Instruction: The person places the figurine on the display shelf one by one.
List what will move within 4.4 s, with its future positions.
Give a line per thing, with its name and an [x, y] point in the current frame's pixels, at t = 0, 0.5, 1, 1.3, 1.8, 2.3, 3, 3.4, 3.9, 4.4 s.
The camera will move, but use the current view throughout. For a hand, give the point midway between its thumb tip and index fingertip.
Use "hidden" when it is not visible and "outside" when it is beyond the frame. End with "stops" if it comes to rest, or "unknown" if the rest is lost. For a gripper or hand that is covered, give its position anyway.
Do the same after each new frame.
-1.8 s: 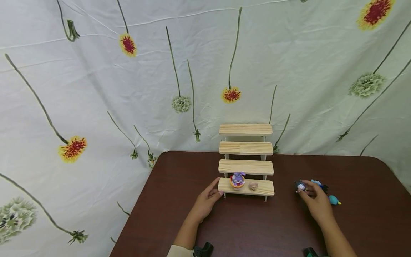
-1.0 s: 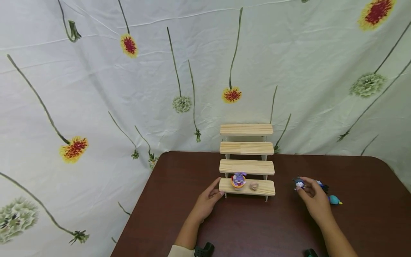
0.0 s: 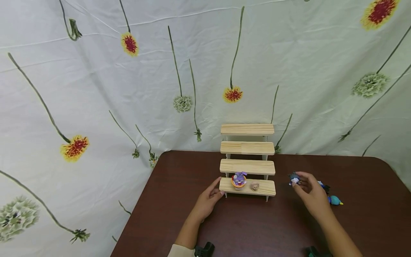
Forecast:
gray and lavender figurine: [295, 179] [288, 175] [282, 172] [276, 170] [271, 169] [264, 168] [255, 165] [250, 164] [245, 164] [243, 163]
right hand: [285, 176] [278, 173] [272, 170] [267, 169] [261, 168] [254, 167] [246, 165] [242, 164] [236, 162] [234, 162]

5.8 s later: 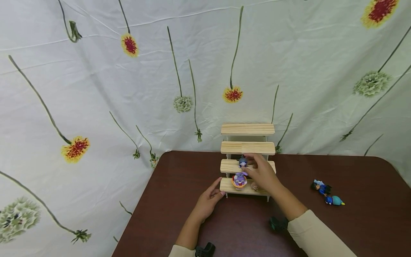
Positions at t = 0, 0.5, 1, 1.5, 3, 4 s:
right hand: [235, 161] [239, 161] [245, 159] [252, 159] [280, 164] [298, 168]

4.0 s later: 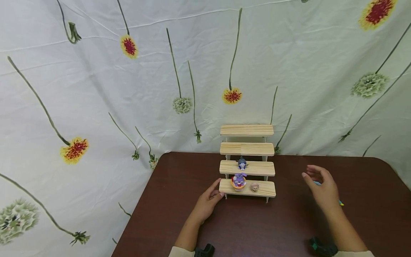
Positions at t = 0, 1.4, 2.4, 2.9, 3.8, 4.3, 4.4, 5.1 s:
right hand: [297, 169] [315, 182] [312, 186] [312, 186] [314, 183] stops

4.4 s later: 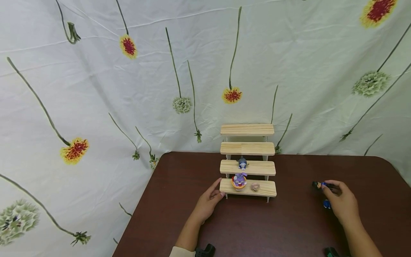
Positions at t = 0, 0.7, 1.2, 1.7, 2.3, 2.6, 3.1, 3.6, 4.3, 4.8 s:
toy man with blue shirt and black pants: [324, 186] [328, 183] [322, 183] [315, 181] [307, 179] [304, 177] [297, 175] [288, 174] [278, 173] [273, 171]
right hand: [315, 183] [316, 181] [311, 181] [304, 179] [296, 177] [294, 175] [289, 173] [279, 171] [268, 170] [263, 168]

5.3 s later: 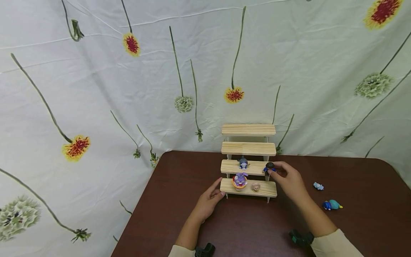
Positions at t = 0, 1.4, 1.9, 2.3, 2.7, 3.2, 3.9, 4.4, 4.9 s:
right hand: [261, 167] [257, 160] [256, 160] [259, 161] [263, 162] [271, 164] [283, 169] [289, 174] [295, 180]

